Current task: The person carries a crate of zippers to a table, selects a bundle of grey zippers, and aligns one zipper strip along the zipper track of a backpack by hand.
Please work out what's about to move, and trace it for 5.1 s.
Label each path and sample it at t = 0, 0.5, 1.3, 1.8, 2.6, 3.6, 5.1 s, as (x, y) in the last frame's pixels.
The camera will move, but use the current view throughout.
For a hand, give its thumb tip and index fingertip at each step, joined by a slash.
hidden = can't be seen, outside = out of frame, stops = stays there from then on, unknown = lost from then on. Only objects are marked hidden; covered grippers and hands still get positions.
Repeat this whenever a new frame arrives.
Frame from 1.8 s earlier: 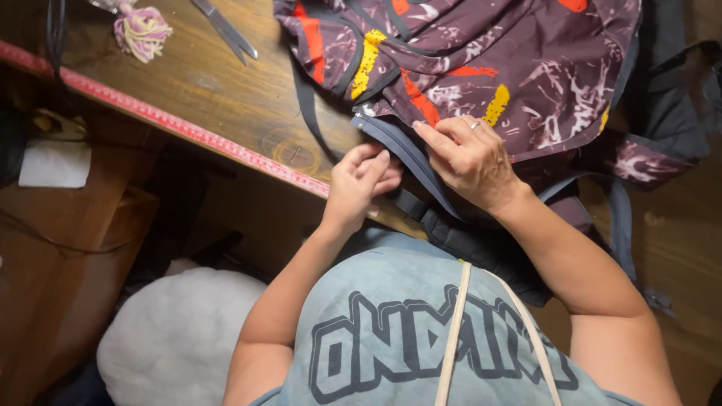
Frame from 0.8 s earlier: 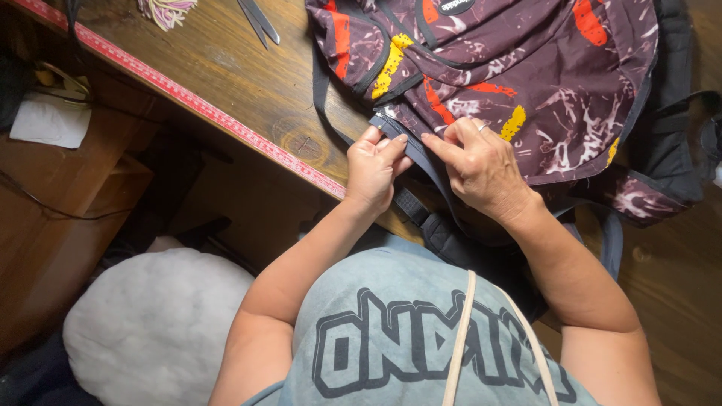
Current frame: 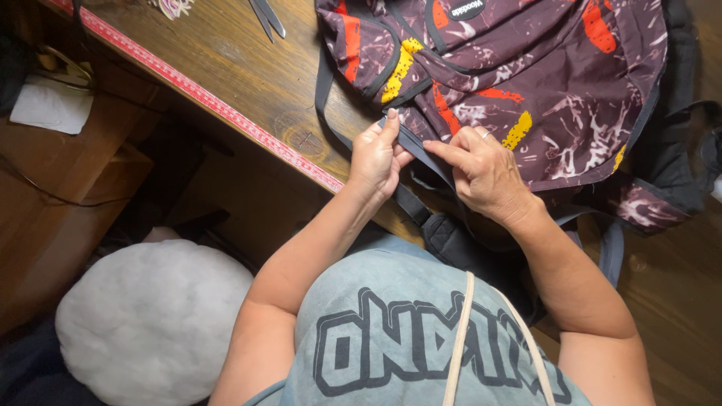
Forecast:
grey zipper strip: (438, 167) (439, 167) (458, 217) (455, 198) (454, 201) (449, 212) (525, 231)
maroon patterned backpack: (514, 77) (503, 75) (492, 75) (485, 70) (486, 72) (486, 72) (506, 77)
left hand: (397, 110)/(408, 117) (414, 129)/(411, 120) (383, 134)/(385, 138) (385, 104)/(381, 101) (391, 106)/(385, 100) (408, 130)/(403, 122) (383, 108)/(390, 116)
right hand: (459, 158)/(427, 145) (457, 161)/(428, 150) (410, 126)/(391, 115) (430, 102)/(407, 100) (420, 112)/(406, 105) (408, 121)/(400, 110) (459, 175)/(440, 165)

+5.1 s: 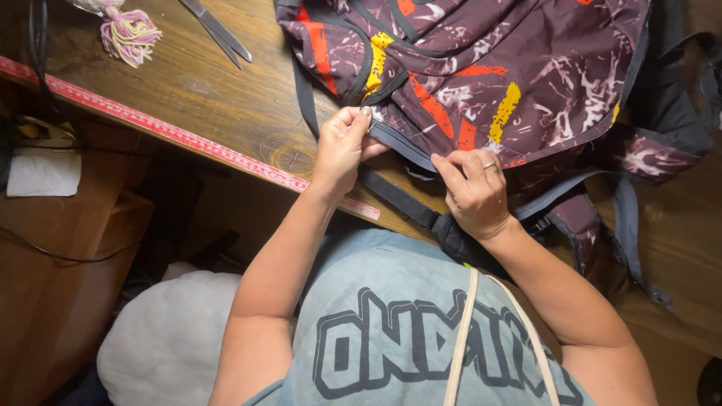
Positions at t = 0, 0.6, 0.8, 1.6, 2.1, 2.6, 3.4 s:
grey zipper strip: (532, 208) (541, 204) (549, 200) (553, 190) (495, 218) (552, 201) (561, 180)
left hand: (365, 109)/(375, 115) (409, 126)/(415, 132) (408, 127)/(415, 133) (407, 128)/(414, 131) (406, 123)/(411, 130) (391, 102)/(407, 114) (386, 105)/(406, 103)
right hand: (455, 164)/(434, 157) (456, 167)/(438, 156) (435, 147)/(425, 138) (424, 148)/(422, 141) (494, 184)/(499, 164) (457, 196)/(472, 170) (603, 195)/(583, 177)

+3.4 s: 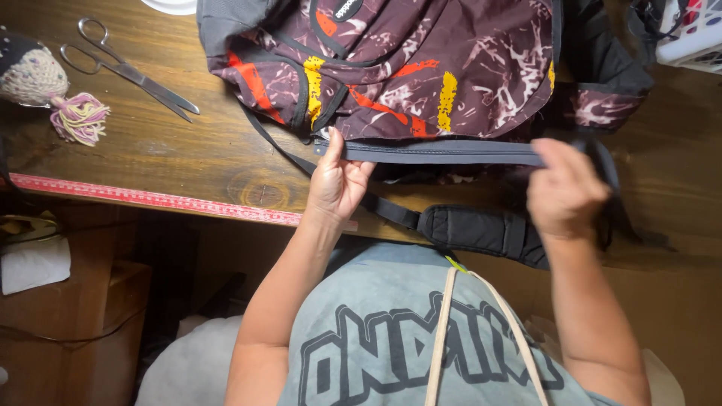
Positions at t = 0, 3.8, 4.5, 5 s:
grey zipper strip: (513, 153) (532, 166) (519, 173) (517, 173)
maroon patterned backpack: (412, 56) (429, 65) (390, 47) (390, 65)
left hand: (334, 123)/(353, 116) (328, 138)/(310, 135) (288, 149)/(275, 143) (298, 154)/(282, 154)
right hand: (557, 158)/(534, 145) (620, 164)/(619, 153) (693, 214)/(708, 206) (708, 205)/outside

